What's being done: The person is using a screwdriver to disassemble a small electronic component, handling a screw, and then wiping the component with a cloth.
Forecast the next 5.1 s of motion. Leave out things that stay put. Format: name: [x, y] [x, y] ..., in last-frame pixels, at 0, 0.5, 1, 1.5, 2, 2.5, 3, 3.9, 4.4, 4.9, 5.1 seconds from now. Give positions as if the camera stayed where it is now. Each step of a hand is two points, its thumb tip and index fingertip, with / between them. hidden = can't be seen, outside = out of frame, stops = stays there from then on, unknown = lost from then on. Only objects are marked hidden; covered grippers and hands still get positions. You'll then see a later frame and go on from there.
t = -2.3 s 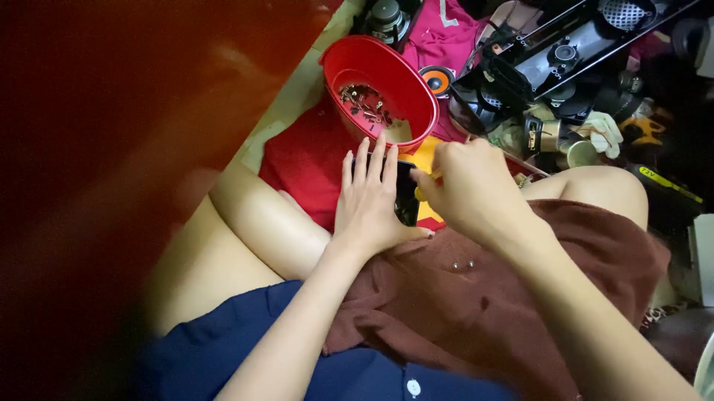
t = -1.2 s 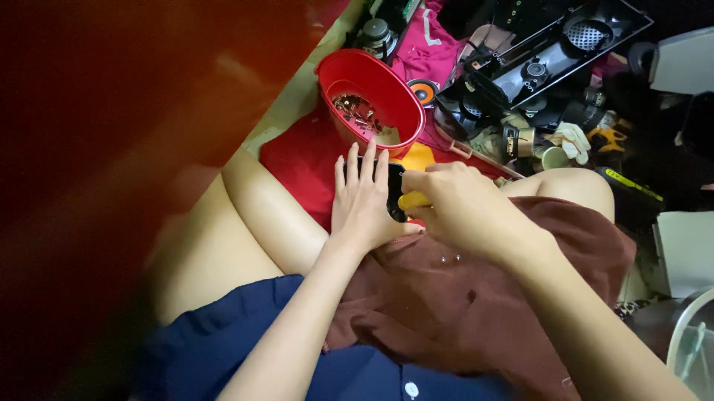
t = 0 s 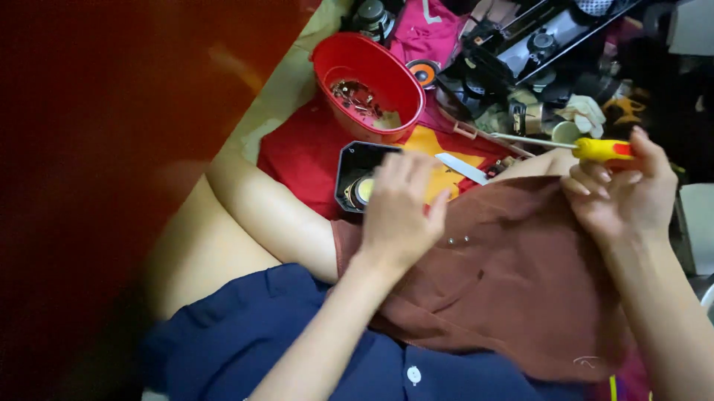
yellow and red screwdriver: [580, 148] [567, 162] [561, 165] [525, 150] [482, 174] [477, 174] [471, 181] [481, 171] [436, 177] [417, 183] [407, 191]
small silver screw: [452, 241] [465, 235] [433, 222] [396, 207] [354, 189] [352, 189] [353, 198] [369, 167] [372, 175] [358, 180] hidden
left hand: [446, 194]/[438, 165] [452, 241]/[454, 232] [446, 248]/[450, 236] [388, 196]/[393, 192] [342, 191]/[352, 189] [345, 193]/[355, 190] [349, 203]/[355, 198] [362, 208]/[362, 201] [401, 227]/[378, 196] [394, 229]/[384, 201] [392, 228]/[382, 205]
right hand: [642, 133]/[609, 148] [632, 141]/[589, 144] [626, 146]/[583, 146] [580, 144]/[557, 136] [532, 156]/[509, 152] [524, 155]/[507, 152] [514, 166]/[502, 161] [523, 165]/[517, 152] [451, 169]/[457, 170] [420, 177]/[425, 169] [410, 190]/[419, 179]

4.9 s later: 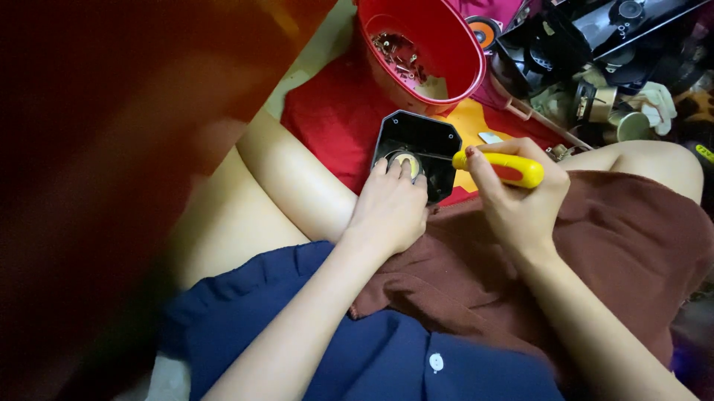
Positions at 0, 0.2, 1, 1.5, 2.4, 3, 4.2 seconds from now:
yellow and red screwdriver: [463, 160] [452, 168] [450, 140] [450, 114] [445, 108] [451, 114] [447, 114]
left hand: [423, 207]/[416, 176] [421, 206]/[414, 180] [421, 207]/[416, 180] [431, 207]/[409, 194] [433, 204]/[415, 186] [433, 202]/[417, 181] [431, 202]/[415, 187]
right hand: [468, 154]/[475, 145] [455, 167]/[467, 156] [458, 129]/[471, 121] [458, 123]/[462, 105] [449, 79]/[494, 79] [483, 111]/[484, 77] [452, 89]/[498, 85]

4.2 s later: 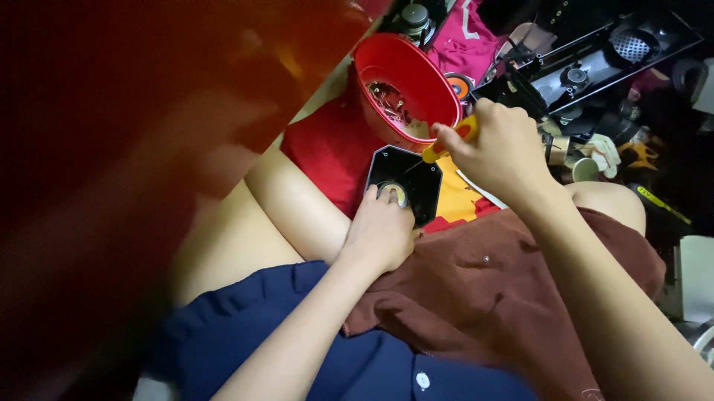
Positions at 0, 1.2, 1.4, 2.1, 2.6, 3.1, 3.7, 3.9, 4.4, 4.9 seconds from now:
yellow and red screwdriver: [432, 154] [428, 162] [429, 153] [439, 157] [428, 151] [432, 147] [449, 176] [443, 174] [553, 175] [567, 194]
left hand: [416, 233]/[401, 218] [417, 234]/[400, 219] [418, 233]/[400, 217] [413, 235]/[399, 218] [415, 232]/[399, 216] [414, 229]/[400, 214] [407, 227]/[402, 207] [406, 225]/[399, 204] [428, 220]/[427, 202] [485, 250]/[479, 251]
right hand: [436, 133]/[475, 132] [446, 164]/[444, 140] [436, 143]/[457, 125] [452, 130]/[479, 139] [446, 145]/[453, 125] [441, 131]/[452, 131] [432, 201]/[454, 138] [442, 176]/[455, 152] [600, 149]/[594, 143] [613, 174]/[611, 175]

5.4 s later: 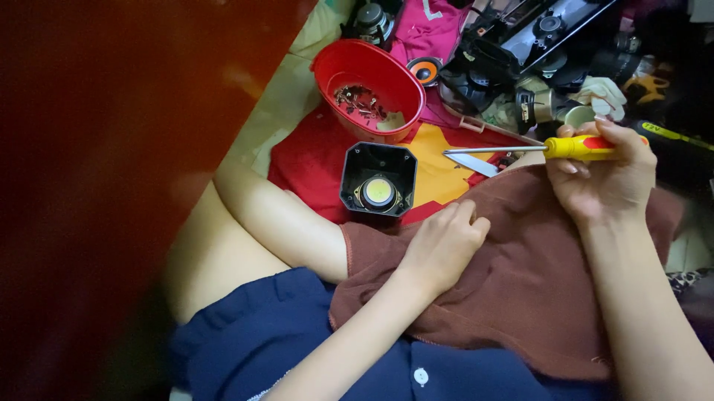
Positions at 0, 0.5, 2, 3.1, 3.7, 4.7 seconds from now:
yellow and red screwdriver: [552, 148] [548, 147] [497, 165] stops
left hand: [471, 232]/[471, 231] [460, 222]/[458, 221] [378, 188]/[396, 194] [388, 187]/[412, 197] [398, 191]/[409, 198] [391, 191]/[408, 189]
right hand: [605, 126]/[602, 123] [602, 123]/[594, 124] [527, 135]/[522, 130] stops

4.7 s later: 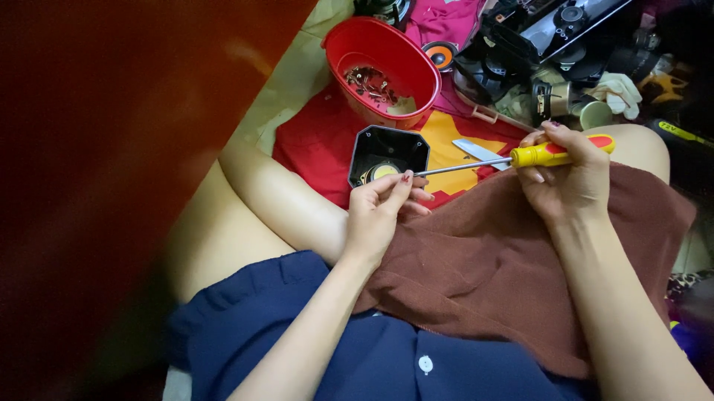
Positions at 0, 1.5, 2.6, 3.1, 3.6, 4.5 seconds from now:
yellow and red screwdriver: [519, 157] [520, 159] [521, 163] [527, 157] [519, 162] [468, 145]
small silver screw: [415, 175] [417, 176] [416, 198] [411, 185] [411, 186] [380, 166]
left hand: [407, 178]/[423, 177] [409, 177]/[424, 186] [413, 192]/[419, 216] [398, 172]/[420, 210] [405, 179]/[416, 207] [330, 186]/[331, 204]
right hand: [555, 128]/[551, 126] [556, 130]/[553, 128] [555, 127]/[545, 124] [568, 126]/[547, 138] [559, 134]/[548, 125] [497, 118]/[498, 130]

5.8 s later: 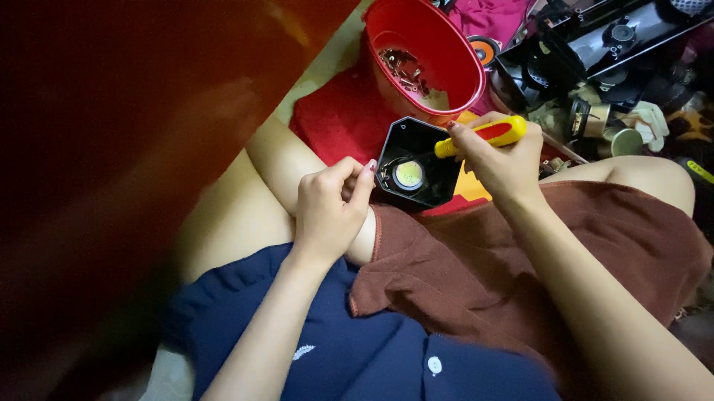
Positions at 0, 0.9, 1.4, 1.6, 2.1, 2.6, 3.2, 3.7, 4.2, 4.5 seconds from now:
yellow and red screwdriver: [445, 148] [427, 142] [421, 125] [413, 123] [414, 120] [399, 125] [392, 134] [398, 128] [396, 131] [394, 136]
left hand: [371, 168]/[370, 189] [373, 167]/[370, 186] [372, 166]/[368, 188] [381, 164]/[370, 173] [411, 148]/[402, 116] [401, 149]/[403, 139] [398, 158]/[395, 146] [400, 159]/[403, 131] [395, 160]/[400, 126] [398, 155]/[403, 142]
right hand: [454, 127]/[461, 129] [425, 123]/[435, 121] [395, 135]/[407, 129] [388, 116]/[414, 119] [409, 131]/[408, 82] [397, 142]/[419, 108] [408, 146]/[405, 126] [403, 140]/[426, 122] [412, 146]/[421, 125] [402, 147]/[417, 129]

